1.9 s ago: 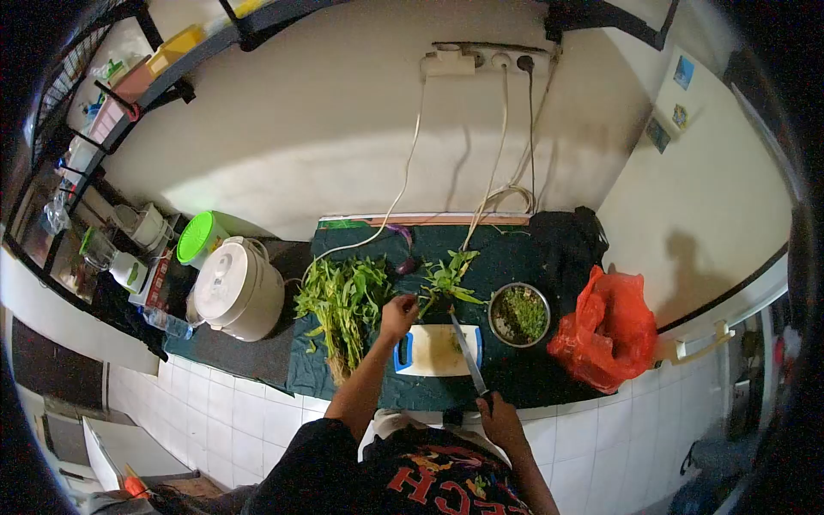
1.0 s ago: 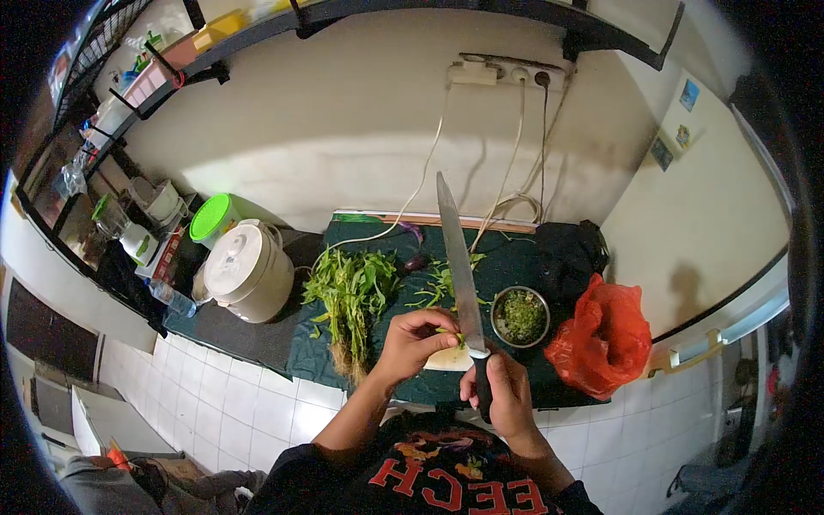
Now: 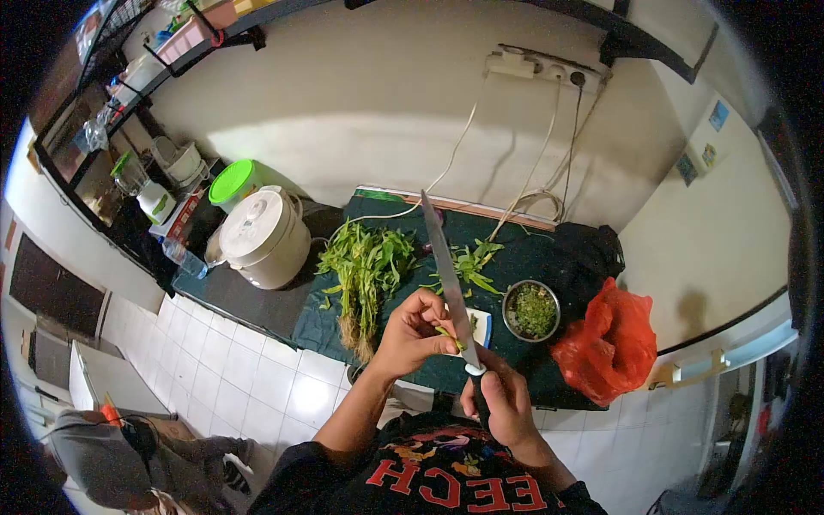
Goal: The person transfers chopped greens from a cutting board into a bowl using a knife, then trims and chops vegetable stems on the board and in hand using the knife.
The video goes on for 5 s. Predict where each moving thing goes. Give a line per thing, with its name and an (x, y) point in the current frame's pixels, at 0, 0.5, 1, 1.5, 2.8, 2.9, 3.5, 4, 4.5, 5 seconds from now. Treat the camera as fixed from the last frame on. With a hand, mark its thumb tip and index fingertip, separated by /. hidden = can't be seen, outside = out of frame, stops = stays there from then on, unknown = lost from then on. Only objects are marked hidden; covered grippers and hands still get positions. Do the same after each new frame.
kitchen knife with dark handle: (460, 317) (450, 329) (451, 336) (437, 343) (526, 375) (519, 377) (461, 349) (475, 353) (468, 354) (464, 351)
green vegetable stem: (448, 336) (451, 359) (449, 365) (445, 381) (444, 291) (443, 291) (436, 327) (447, 328) (455, 327) (456, 328)
left hand: (457, 348)/(437, 317) (444, 357)/(447, 346) (445, 359)/(447, 346) (436, 370)/(431, 311) (439, 292)/(436, 288) (439, 292)/(437, 287) (431, 335)/(431, 329) (443, 334)/(442, 331) (450, 335)/(452, 333) (443, 338)/(454, 331)
right hand: (489, 372)/(464, 348) (481, 388)/(460, 357) (476, 404)/(459, 368) (458, 405)/(445, 369) (527, 406)/(525, 394) (519, 406)/(518, 398) (459, 371)/(468, 362) (472, 376)/(480, 367) (468, 378)/(473, 380) (460, 373)/(467, 378)

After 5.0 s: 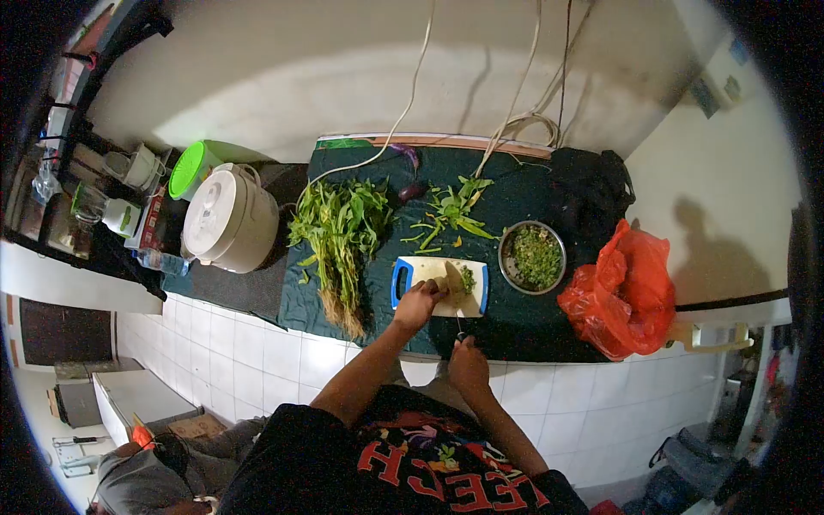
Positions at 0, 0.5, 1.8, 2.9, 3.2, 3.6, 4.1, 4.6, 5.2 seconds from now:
kitchen knife with dark handle: (458, 317) (455, 312) (446, 296) (441, 298) (440, 300) (437, 297) (436, 302) stops
green vegetable stem: (447, 290) (442, 287) (438, 289) (432, 292) (432, 292) (429, 290) stops
left hand: (433, 302)/(445, 292) (433, 298)/(441, 290) (431, 297)/(435, 292) (424, 301)/(430, 295) (419, 301)/(428, 295) (417, 300)/(422, 292) (420, 296)/(409, 277) stops
right hand: (455, 344)/(465, 347) (452, 335)/(463, 340) (445, 321)/(457, 324) (439, 323)/(452, 324) (439, 326)/(453, 327) (435, 323)/(447, 326) (433, 324)/(447, 326) (433, 318)/(446, 320) (430, 326)/(442, 331)

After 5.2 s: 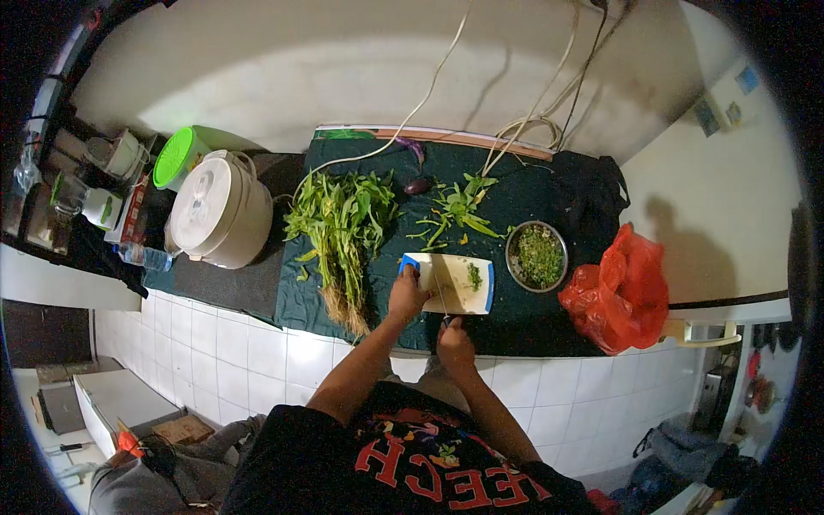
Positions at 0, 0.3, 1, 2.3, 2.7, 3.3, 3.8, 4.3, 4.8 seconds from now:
kitchen knife with dark handle: (443, 300) (441, 298) (439, 300) (475, 335) (488, 348) (479, 345) (488, 348) (484, 351) (473, 322)
split green stem piece: (434, 247) (434, 247) (434, 247) (434, 247) (434, 247) (434, 247) (448, 238) (442, 234) (444, 285)
left hand: (430, 293)/(416, 273) (430, 293)/(416, 273) (431, 292)/(415, 274) (436, 246)/(440, 241) (433, 244)/(435, 236) (409, 227)/(402, 225) (441, 242)/(451, 227) (443, 239)/(442, 224) (437, 298)/(443, 290)
right hand: (443, 324)/(453, 328) (440, 320)/(452, 320) (440, 318)/(451, 319) (487, 367)/(498, 361) (494, 383)/(501, 375) (483, 370)/(492, 365) (497, 375)/(505, 373) (486, 381)/(495, 370) (471, 346)/(481, 350)

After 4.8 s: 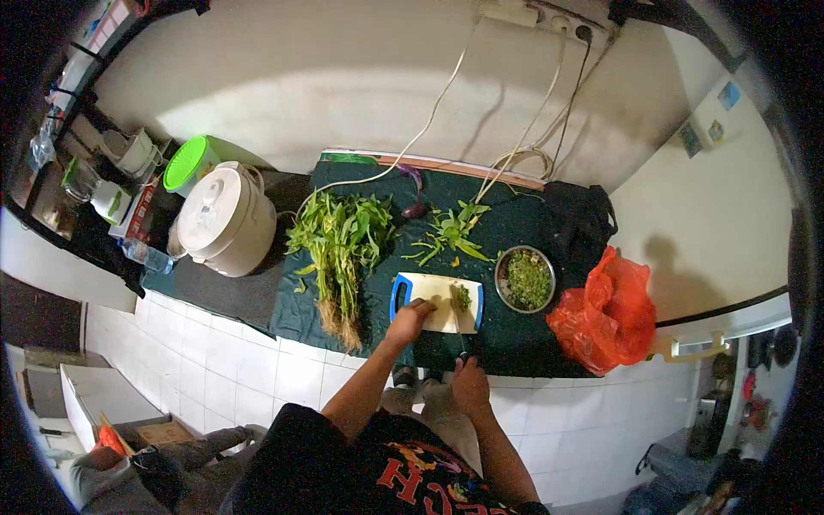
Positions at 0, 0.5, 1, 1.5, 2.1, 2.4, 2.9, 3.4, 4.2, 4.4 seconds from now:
kitchen knife with dark handle: (461, 337) (449, 328) (445, 328) (442, 325) (438, 323) (437, 322) (435, 315) (431, 315) (429, 309) (426, 315)
left hand: (427, 314)/(433, 307) (425, 320)/(435, 311) (422, 320)/(430, 312) (421, 316)/(428, 310) (419, 316)/(423, 311) (415, 321)/(423, 312) (412, 317)/(419, 313) (412, 316)/(417, 311) (414, 313)/(414, 299) (413, 312)/(415, 298)
right hand: (458, 361)/(468, 366) (450, 355)/(460, 363) (443, 352)/(455, 358) (441, 348)/(452, 353) (434, 345)/(446, 349) (433, 344)/(443, 347) (433, 335)/(444, 341) (425, 335)/(437, 339) (426, 329)/(437, 335) (428, 330)/(432, 343)

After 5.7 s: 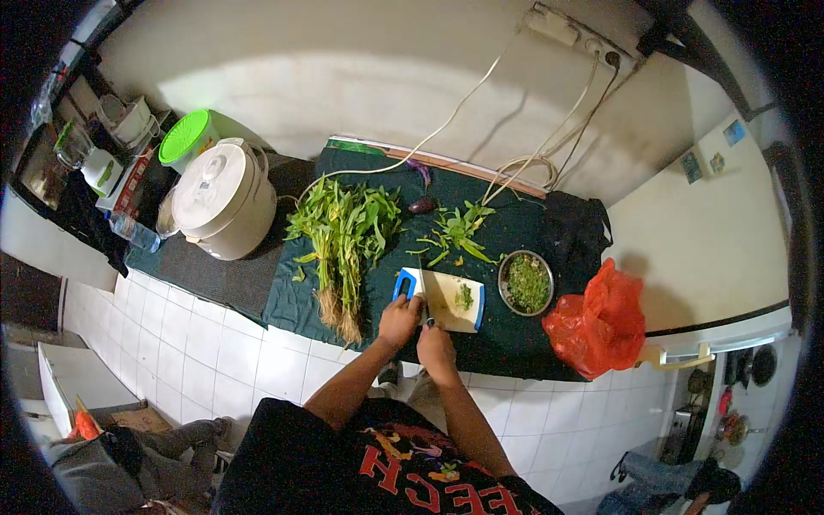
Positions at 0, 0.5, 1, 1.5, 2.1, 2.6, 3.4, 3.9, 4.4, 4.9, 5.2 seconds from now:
kitchen knife with dark handle: (426, 305) (426, 310) (478, 316) (476, 330) (450, 346) (456, 334) (448, 328) (445, 316) (441, 322) (439, 317) (436, 317)
short green stem: (417, 251) (417, 251) (417, 251) (426, 238) (417, 282) (441, 306) (437, 307) (435, 311) (432, 310) stops
left hand: (416, 314)/(417, 303) (416, 311)/(414, 304) (455, 302)/(453, 293) (421, 248)/(427, 240) (417, 288)/(418, 281) (438, 312)/(441, 307) (426, 319)/(436, 311) (423, 321)/(435, 313) (423, 317)/(430, 312) stops
right hand: (421, 326)/(432, 331) (424, 329)/(434, 334) (471, 341)/(477, 349) (475, 360)/(484, 364) (452, 373)/(463, 372) (452, 357)/(462, 363) (441, 351)/(450, 356) (441, 340)/(449, 347) (435, 341)/(445, 342) stops

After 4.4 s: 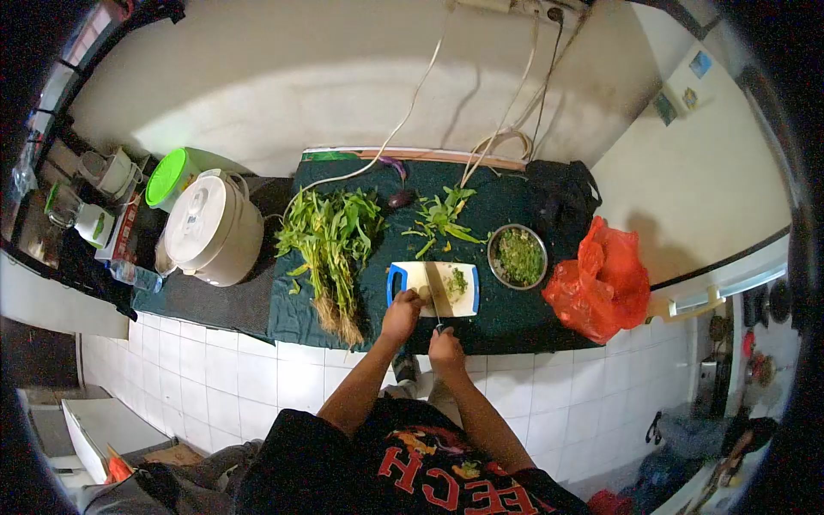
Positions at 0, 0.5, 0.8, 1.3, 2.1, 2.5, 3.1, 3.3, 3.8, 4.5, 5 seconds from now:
kitchen knife with dark handle: (435, 309) (432, 305) (429, 305) (424, 304) (419, 306) (417, 303) (455, 317) (469, 316) (487, 328) (466, 312) (454, 309)
thin green stem: (412, 233) (412, 233) (412, 233) (412, 233) (412, 233) (412, 233) (412, 233) (412, 233) (409, 219) (429, 292) (433, 297)
left hand: (416, 308)/(423, 301) (412, 310)/(420, 302) (413, 308)/(419, 305) (413, 303)/(408, 289) (410, 309)/(407, 298) (410, 308)/(405, 301) (430, 304)/(426, 297) (430, 263)/(428, 258) (405, 228)/(405, 227) (427, 297)/(425, 292) (428, 307)/(431, 298)
right hand: (431, 329)/(443, 329) (427, 325)/(439, 326) (427, 325)/(438, 330) (427, 323)/(437, 328) (418, 326)/(430, 329) (418, 327)/(429, 332) (455, 339)/(465, 343) (470, 338)/(482, 341) (489, 353)/(499, 350) (468, 334)/(477, 337) (455, 334)/(466, 337)

